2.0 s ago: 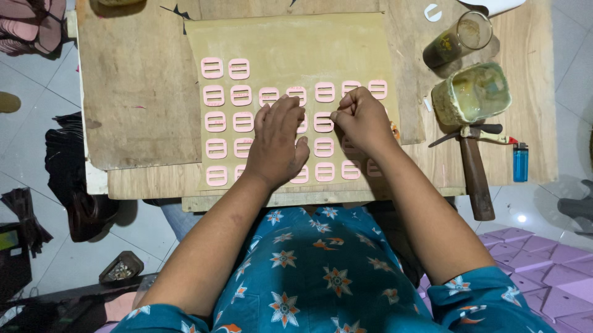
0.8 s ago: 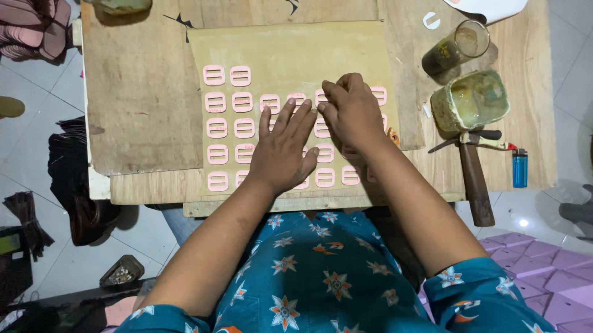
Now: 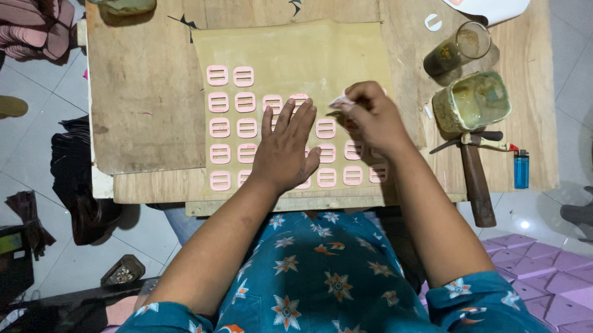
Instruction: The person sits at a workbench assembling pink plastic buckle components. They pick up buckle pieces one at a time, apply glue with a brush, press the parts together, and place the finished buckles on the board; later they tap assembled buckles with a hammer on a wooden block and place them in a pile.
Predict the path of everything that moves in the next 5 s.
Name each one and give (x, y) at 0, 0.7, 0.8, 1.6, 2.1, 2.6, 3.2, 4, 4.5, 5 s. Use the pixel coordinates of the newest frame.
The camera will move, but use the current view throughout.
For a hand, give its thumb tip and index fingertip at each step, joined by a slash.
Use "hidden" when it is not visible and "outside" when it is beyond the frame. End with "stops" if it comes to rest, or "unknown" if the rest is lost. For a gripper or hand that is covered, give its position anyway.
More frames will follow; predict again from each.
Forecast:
pink buckle with white back: (341, 102) (351, 167) (350, 174) (330, 180) (323, 173) (312, 169) (318, 167) (324, 172) (324, 172) (338, 182)
glue brush with orange handle: (397, 140) (397, 140) (397, 140) (399, 159) (525, 133) (499, 97) (399, 210) (394, 204) (413, 167) (421, 149)
left hand: (316, 150)/(310, 108) (329, 154)/(330, 141) (342, 166)/(350, 157) (330, 186)/(332, 170) (320, 179)/(322, 165) (312, 178)/(310, 167) (321, 169)/(316, 165) (315, 171)/(315, 166) (313, 172)/(316, 167) (326, 185)/(329, 180)
right hand: (340, 101)/(346, 92) (365, 175)/(366, 169) (363, 181)/(361, 175) (392, 177)/(412, 162) (500, 131)/(503, 123) (478, 98)/(488, 101) (373, 208)/(374, 194) (364, 198)/(369, 185) (402, 173)/(425, 156) (345, 190)/(346, 183)

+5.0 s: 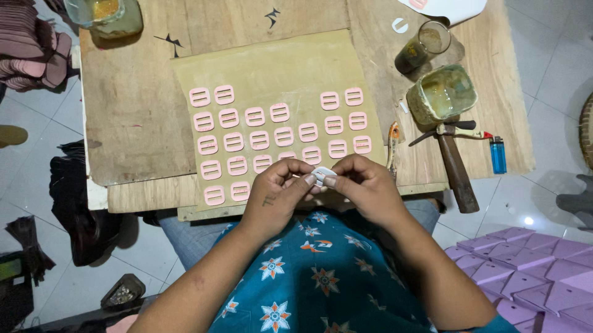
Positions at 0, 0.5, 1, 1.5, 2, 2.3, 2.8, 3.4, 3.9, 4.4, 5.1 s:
pink buckle with white back: (322, 176) (312, 176) (316, 116) (306, 106) stops
pink buckle with white back: (337, 148) (337, 148) (337, 148) (337, 148) (337, 148) (337, 148) (337, 148) (337, 148) (337, 148) (337, 150) (350, 157)
left hand: (310, 178)/(313, 173) (305, 178)/(306, 168) (284, 166)/(280, 154) (283, 173)/(280, 161) (284, 173)/(281, 160) (284, 173)/(280, 159) (301, 166)/(301, 142) (307, 133)/(304, 118) (310, 137)/(307, 111) (318, 151)/(318, 122) (318, 152)/(311, 122)
right hand: (329, 182)/(330, 176) (332, 180)/(327, 167) (327, 108)/(326, 109) (308, 93)/(310, 96) (308, 95)/(309, 97) (307, 94)/(309, 95) (305, 94)/(309, 95) (333, 81)/(329, 76) (342, 135)/(344, 131) (340, 155)/(347, 147) (362, 166)/(364, 161)

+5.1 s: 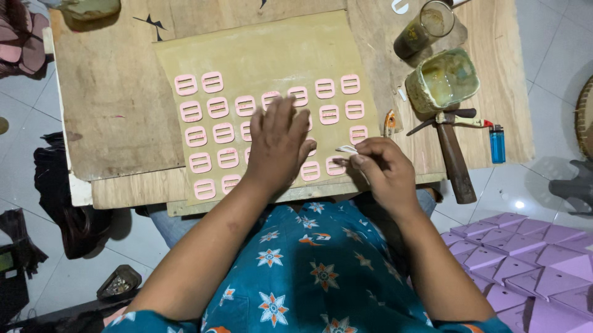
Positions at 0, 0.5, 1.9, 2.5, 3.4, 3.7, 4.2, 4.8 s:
pink buckle with white back: (347, 150) (342, 170) (335, 175) (335, 176) (338, 178) (336, 174) (335, 182) (331, 184)
left hand: (314, 144)/(306, 112) (325, 162)/(334, 157) (321, 178)/(330, 169) (320, 173)/(330, 164) (326, 177)/(326, 179) (323, 178)/(334, 166) (326, 182)/(334, 179) (322, 179)/(328, 178)
right hand: (359, 158)/(361, 153) (351, 182)/(361, 172) (344, 178)/(346, 167) (357, 171)/(350, 159) (346, 182)/(347, 169) (349, 176)/(351, 167) (335, 193)/(341, 184) (333, 197)/(337, 189)

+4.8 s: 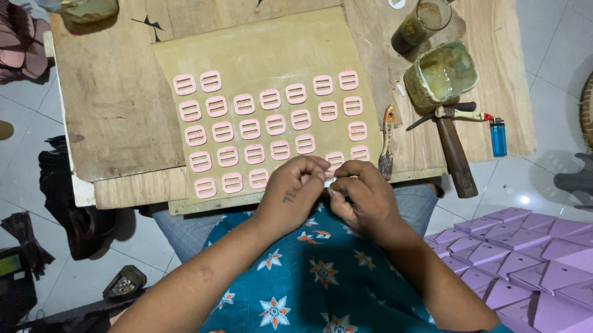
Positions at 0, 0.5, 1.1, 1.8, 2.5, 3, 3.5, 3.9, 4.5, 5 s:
pink buckle with white back: (330, 179) (329, 177) (327, 168) (316, 167) (310, 160) (308, 162) (304, 157) (305, 161) (307, 161) (310, 154)
glue brush with orange handle: (387, 140) (387, 140) (387, 140) (478, 84) (445, 109) (360, 174) (355, 183) (357, 183) (371, 168) (382, 150)
left hand: (321, 175)/(328, 174) (323, 172)/(325, 164) (319, 169)/(324, 160) (317, 173)/(313, 162) (307, 166)/(306, 154) (307, 165)/(307, 154) (299, 160)/(299, 149) (302, 161)/(304, 153) (304, 164)/(305, 154) (288, 155)/(302, 146)
right hand: (333, 193)/(336, 185) (338, 182)/(343, 186) (349, 175)/(348, 167) (460, 89)/(466, 80) (428, 113)/(436, 102) (345, 177)/(349, 164) (340, 190)/(345, 177) (343, 186)/(348, 174) (356, 171)/(364, 159) (370, 157)/(392, 134)

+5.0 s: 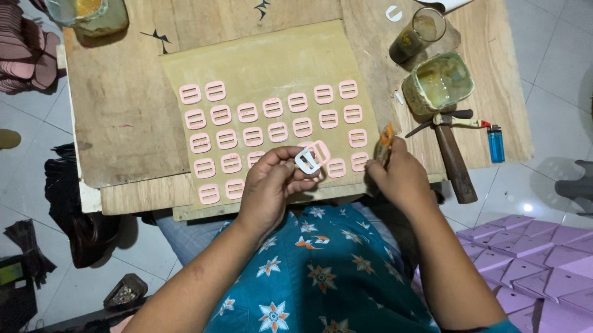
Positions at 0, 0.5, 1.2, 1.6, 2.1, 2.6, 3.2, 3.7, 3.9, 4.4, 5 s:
pink buckle with white back: (311, 159) (320, 162) (329, 168) (320, 169) (324, 175) (319, 168) (325, 173) (313, 167) (319, 166) (324, 170) (322, 173)
left hand: (290, 160)/(303, 152) (309, 167)/(313, 158) (314, 178)/(318, 165) (314, 176)/(316, 167) (317, 182)/(317, 174) (312, 176)/(310, 171) (314, 180)/(312, 178) (309, 176)/(310, 149) (312, 183)/(315, 150) (315, 181)/(316, 164) (313, 178)/(313, 166)
right hand: (370, 163)/(392, 140) (325, 191)/(335, 168) (336, 180)/(341, 172) (337, 177)/(337, 168) (330, 177)/(330, 171) (325, 179)/(331, 161) (327, 182)/(328, 177) (329, 177)/(329, 164) (331, 175)/(332, 162) (330, 179)/(335, 159) (331, 182)/(331, 165)

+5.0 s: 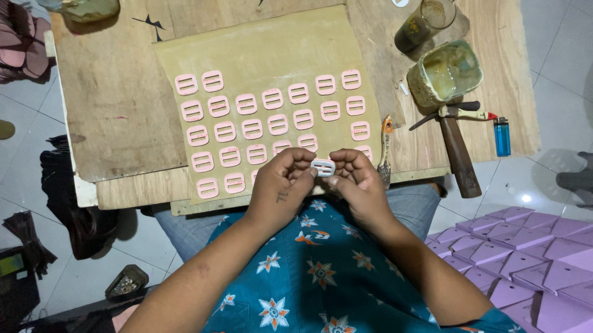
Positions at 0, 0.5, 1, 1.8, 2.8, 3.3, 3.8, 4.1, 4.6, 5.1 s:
pink buckle with white back: (323, 167) (326, 169) (325, 170) (322, 174) (334, 139) stops
left hand: (314, 173)/(314, 161) (318, 173)/(320, 160) (311, 171)/(315, 166) (313, 174)/(317, 171) (302, 176)/(302, 158) (303, 175)/(303, 159) (305, 174)/(308, 158) (317, 175)/(321, 150) (324, 172)/(326, 142) (325, 171)/(331, 143)
right hand: (332, 177)/(332, 159) (338, 169)/(336, 162) (340, 169)/(329, 165) (336, 172)/(333, 167) (339, 126)/(342, 126) (338, 125)/(342, 127) (337, 126)/(341, 126) (336, 124)/(341, 125) (357, 117)/(356, 111) (347, 133)/(343, 125)

